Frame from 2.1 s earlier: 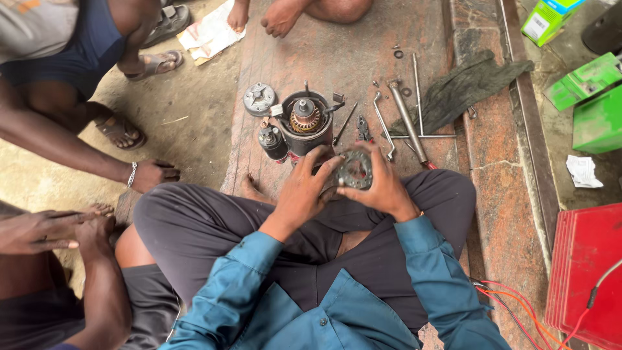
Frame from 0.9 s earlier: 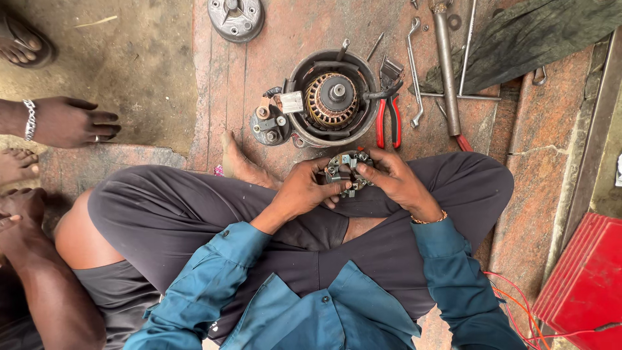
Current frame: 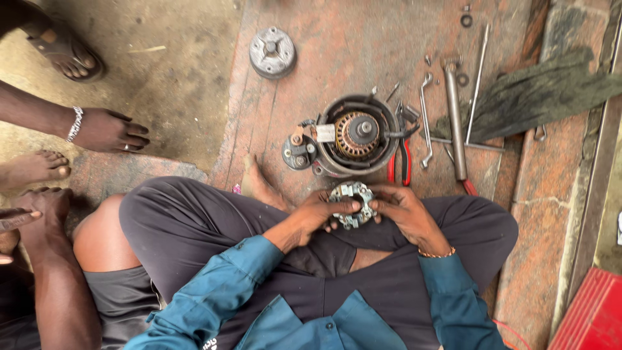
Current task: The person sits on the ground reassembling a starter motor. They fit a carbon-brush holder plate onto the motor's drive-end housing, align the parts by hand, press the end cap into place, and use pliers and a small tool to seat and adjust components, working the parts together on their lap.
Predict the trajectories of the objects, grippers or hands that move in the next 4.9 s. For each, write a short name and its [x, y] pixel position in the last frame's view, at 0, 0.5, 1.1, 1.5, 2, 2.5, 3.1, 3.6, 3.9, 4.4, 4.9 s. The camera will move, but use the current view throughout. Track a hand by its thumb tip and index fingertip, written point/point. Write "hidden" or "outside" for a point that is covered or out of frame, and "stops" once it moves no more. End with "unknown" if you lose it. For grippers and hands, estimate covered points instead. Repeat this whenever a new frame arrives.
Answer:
round metal carbon-brush holder plate: [351, 204] [362, 201] [362, 199] [359, 197] [358, 192] [357, 196] [358, 189] [358, 195] [358, 199] [355, 202] [353, 213]
left hand: [355, 207]/[355, 207] [364, 202]/[364, 204] [365, 198]/[364, 199] [358, 179]/[356, 200] [360, 180]/[361, 191] [363, 190]/[362, 187] [363, 182]/[358, 180] [360, 188]/[356, 195] [360, 190]/[356, 198] [362, 194]/[366, 197] [358, 209]/[359, 213]
right hand: [370, 204]/[362, 190] [378, 195]/[367, 184] [374, 192]/[350, 184] [356, 184]/[345, 181] [367, 177]/[360, 167] [364, 190]/[352, 182] [365, 185]/[357, 180] [363, 187]/[357, 186] [364, 193]/[358, 193] [372, 199]/[359, 187] [368, 199]/[363, 206]

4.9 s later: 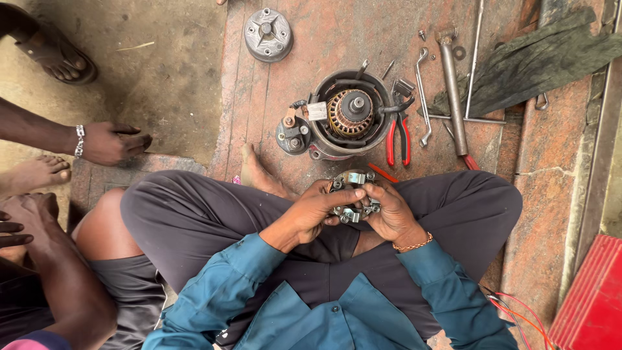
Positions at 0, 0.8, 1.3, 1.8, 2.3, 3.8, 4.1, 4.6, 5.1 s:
round metal carbon-brush holder plate: [354, 196] [375, 267] [377, 243] [374, 214] [380, 160] [371, 102] [389, 107] [435, 111] [405, 168]
left hand: [359, 192]/[360, 196] [338, 288]/[353, 276] [337, 252]/[368, 237] [323, 227]/[367, 211] [323, 163]/[371, 156] [349, 163]/[359, 109] [382, 168]/[382, 117] [450, 178]/[434, 126] [412, 227]/[404, 173]
right hand: [368, 182]/[364, 189] [407, 287]/[390, 274] [413, 253]/[388, 244] [417, 222]/[384, 211] [421, 166]/[388, 155] [416, 45]/[365, 98] [416, 48]/[375, 103] [437, 111]/[427, 99] [447, 152]/[445, 113]

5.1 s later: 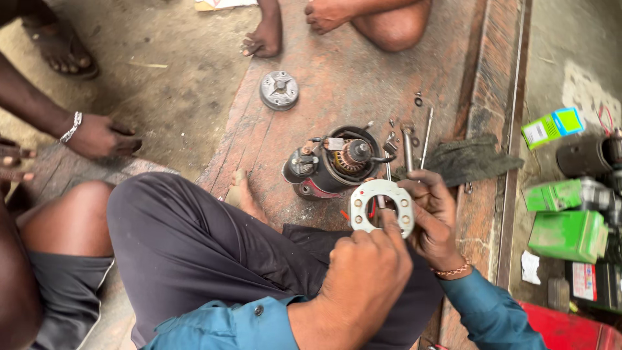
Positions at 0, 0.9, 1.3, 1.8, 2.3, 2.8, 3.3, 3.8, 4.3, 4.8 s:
round metal carbon-brush holder plate: [381, 209] [367, 239] [343, 262] [331, 268] [328, 271] [325, 279] [338, 285] [339, 281] [337, 287] [327, 274]
left hand: [385, 254]/[384, 209] [365, 252]/[358, 223] [338, 263]/[335, 259] [326, 264]/[327, 266] [328, 275]/[325, 273] [326, 303]/[320, 290] [330, 282]/[331, 284] [333, 278]/[332, 284] [334, 283]/[331, 289] [322, 255]/[326, 263]
right hand: [411, 204]/[411, 175] [378, 248]/[385, 220] [345, 266]/[343, 232] [334, 269]/[329, 238] [328, 274]/[328, 248] [329, 289]/[328, 264] [345, 285]/[334, 255] [353, 253]/[355, 257] [343, 259]/[342, 263] [345, 283]/[343, 257]

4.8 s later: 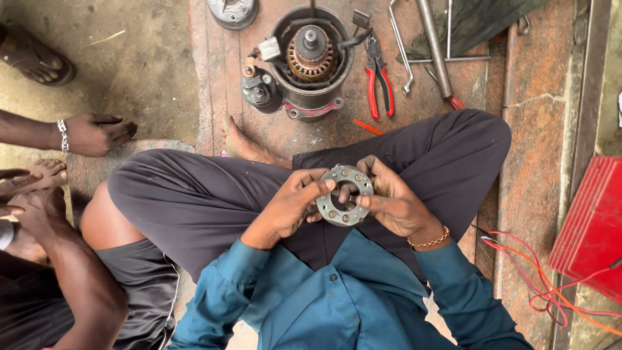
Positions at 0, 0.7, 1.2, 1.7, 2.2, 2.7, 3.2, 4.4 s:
round metal carbon-brush holder plate: [344, 195] [341, 176] [342, 170] [338, 165] [346, 161] [351, 158] [344, 170] [340, 174]
left hand: [332, 179]/[341, 185] [347, 185]/[337, 169] [346, 176]/[337, 162] [342, 171]/[335, 157] [349, 169]/[340, 153] [356, 170]/[344, 156] [350, 179]/[339, 158] [343, 165]/[342, 167]
right hand: [365, 199]/[360, 172] [361, 174]/[362, 156] [365, 165]/[360, 149] [354, 162]/[350, 150] [354, 158]/[351, 143] [352, 149]/[352, 138] [357, 182]/[352, 168] [339, 177]/[345, 167]

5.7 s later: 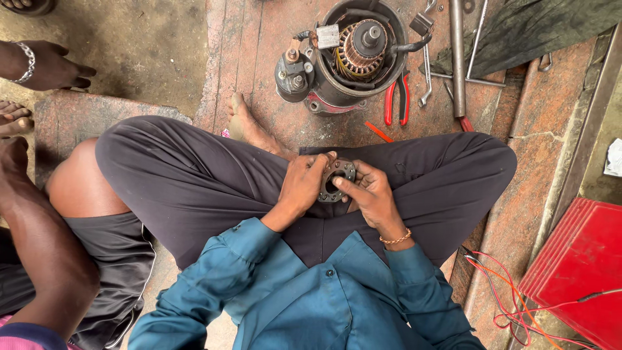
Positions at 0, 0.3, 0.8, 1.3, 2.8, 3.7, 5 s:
round metal carbon-brush holder plate: [336, 181] [340, 181] [350, 176] [400, 41] [370, 64] [367, 75] [365, 74]
left hand: [332, 158]/[334, 161] [334, 159]/[332, 170] [357, 176]/[347, 167] [412, 26]/[405, 41] [375, 40]/[381, 49] [375, 57]/[351, 63] [379, 52]/[359, 58]
right hand: [338, 181]/[335, 167] [338, 177]/[337, 166] [360, 171]/[356, 161] [429, 46]/[469, 8] [403, 64]/[433, 57] [401, 96]/[434, 67] [390, 118]/[422, 100]

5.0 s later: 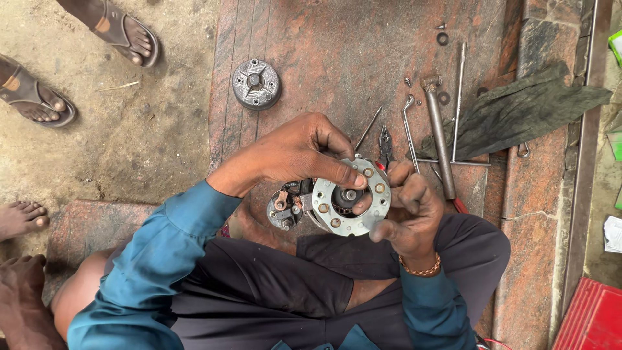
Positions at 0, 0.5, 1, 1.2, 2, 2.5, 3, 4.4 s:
left hand: [361, 186]/[343, 186] [357, 184]/[328, 183] [354, 190]/[322, 181] [358, 189]/[334, 189] [363, 184]/[327, 180] [361, 188]/[335, 172] [330, 173]/[324, 166] [350, 175]/[329, 150]
right hand: [378, 237]/[408, 211] [373, 227]/[404, 210] [377, 236]/[407, 212] [372, 243]/[408, 217] [359, 229]/[363, 209] [366, 230]/[361, 208] [370, 229]/[362, 201] [362, 231]/[352, 201]

